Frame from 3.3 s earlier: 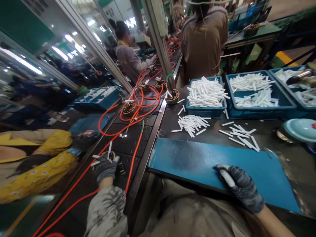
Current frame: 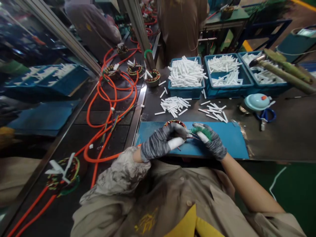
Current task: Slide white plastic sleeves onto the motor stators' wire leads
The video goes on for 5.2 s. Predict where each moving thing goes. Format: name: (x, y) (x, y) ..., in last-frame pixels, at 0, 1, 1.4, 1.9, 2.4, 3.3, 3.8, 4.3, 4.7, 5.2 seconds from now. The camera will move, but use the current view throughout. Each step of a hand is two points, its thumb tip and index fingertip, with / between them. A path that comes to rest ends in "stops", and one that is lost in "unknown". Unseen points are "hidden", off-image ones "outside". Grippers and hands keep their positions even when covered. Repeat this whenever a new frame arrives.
copper-wound stator with orange cord: (175, 132) (178, 136) (177, 134) (176, 135) (176, 134) (178, 136) (178, 137) (180, 139) (178, 140) (177, 142)
left hand: (182, 140)/(186, 137) (184, 133)/(179, 127) (174, 134)/(167, 134) (174, 136)/(172, 137) (175, 136)/(169, 135) (181, 127)/(182, 116) (181, 139)/(186, 132) (176, 136)/(186, 126) (178, 136)/(182, 131) (189, 142)/(188, 135)
right hand: (199, 133)/(193, 126) (188, 134)/(180, 128) (178, 136)/(174, 135) (176, 136)/(177, 137) (175, 137)/(176, 135) (193, 135)/(187, 129) (186, 137)/(182, 135) (181, 138)/(175, 141) (180, 138)/(176, 136) (188, 138)/(190, 135)

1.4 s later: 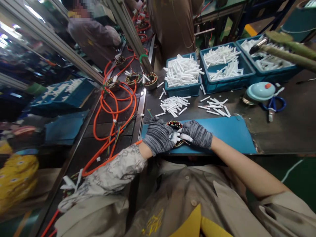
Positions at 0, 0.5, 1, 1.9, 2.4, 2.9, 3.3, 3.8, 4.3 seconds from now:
copper-wound stator with orange cord: (174, 134) (174, 134) (174, 134) (176, 136) (176, 137) (176, 140) (176, 141) (178, 142) (171, 132)
left hand: (174, 134)/(168, 134) (175, 136)/(173, 137) (175, 136)/(170, 135) (181, 126)/(182, 115) (182, 139)/(187, 131) (176, 136)/(185, 125) (179, 135)/(182, 130) (190, 140)/(190, 133) (161, 137)/(164, 127)
right hand: (178, 135)/(175, 135) (177, 135)/(179, 136) (176, 137)/(177, 134) (193, 133)/(186, 128) (185, 136)/(182, 134) (180, 138)/(175, 141) (180, 137)/(176, 136) (188, 137)/(190, 134) (181, 140)/(178, 139)

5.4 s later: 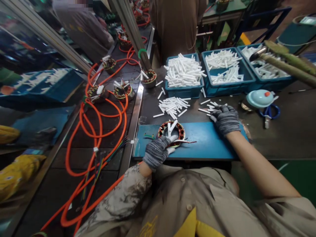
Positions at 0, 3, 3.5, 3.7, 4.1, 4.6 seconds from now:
copper-wound stator with orange cord: (171, 134) (20, 231) stops
copper-wound stator with orange cord: (122, 91) (118, 104) (132, 120) (138, 125) (163, 136) (166, 140)
left hand: (174, 147)/(175, 136) (124, 113)/(110, 108) unknown
right hand: (209, 114)/(212, 113) (205, 139)/(202, 136) (203, 137)/(200, 135) (203, 137)/(201, 135) (201, 136)/(198, 133) (174, 133)/(166, 130)

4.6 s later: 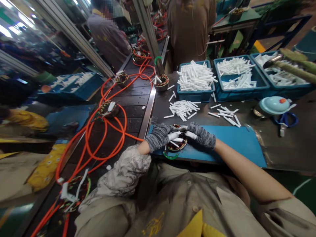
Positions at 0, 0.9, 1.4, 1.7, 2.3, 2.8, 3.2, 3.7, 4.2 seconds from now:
white plastic sleeve: hidden hidden hidden hidden hidden hidden (212, 115) (191, 130) (189, 135)
left hand: (179, 133)/(178, 132) (184, 142)/(177, 143) (182, 131)/(180, 122) (179, 142)/(183, 138) (176, 143)/(184, 135) (191, 142)/(192, 136) (170, 123)/(167, 113) (164, 144)/(169, 137) (167, 145)/(171, 138)
right hand: (184, 133)/(176, 130) (183, 138)/(178, 129) (195, 143)/(190, 137) (187, 147)/(179, 140) (180, 141)/(176, 140) (191, 137)/(189, 131) (209, 113)/(210, 114) (191, 132)/(187, 131) (192, 138)/(184, 136)

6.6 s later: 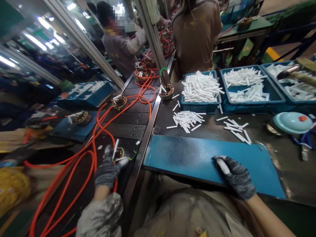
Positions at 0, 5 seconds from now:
copper-wound stator with orange cord: (118, 157) (84, 197)
right hand: (217, 161)/(214, 160) (213, 159)/(209, 155)

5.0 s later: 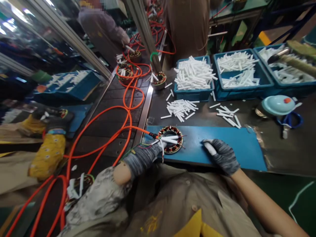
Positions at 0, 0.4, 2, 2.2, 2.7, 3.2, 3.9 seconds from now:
right hand: (205, 145)/(202, 142) (184, 137)/(176, 133) (169, 148)/(175, 150) (172, 147)/(172, 143) (190, 139)/(188, 131) (182, 153)/(172, 146) (174, 148)/(174, 149)

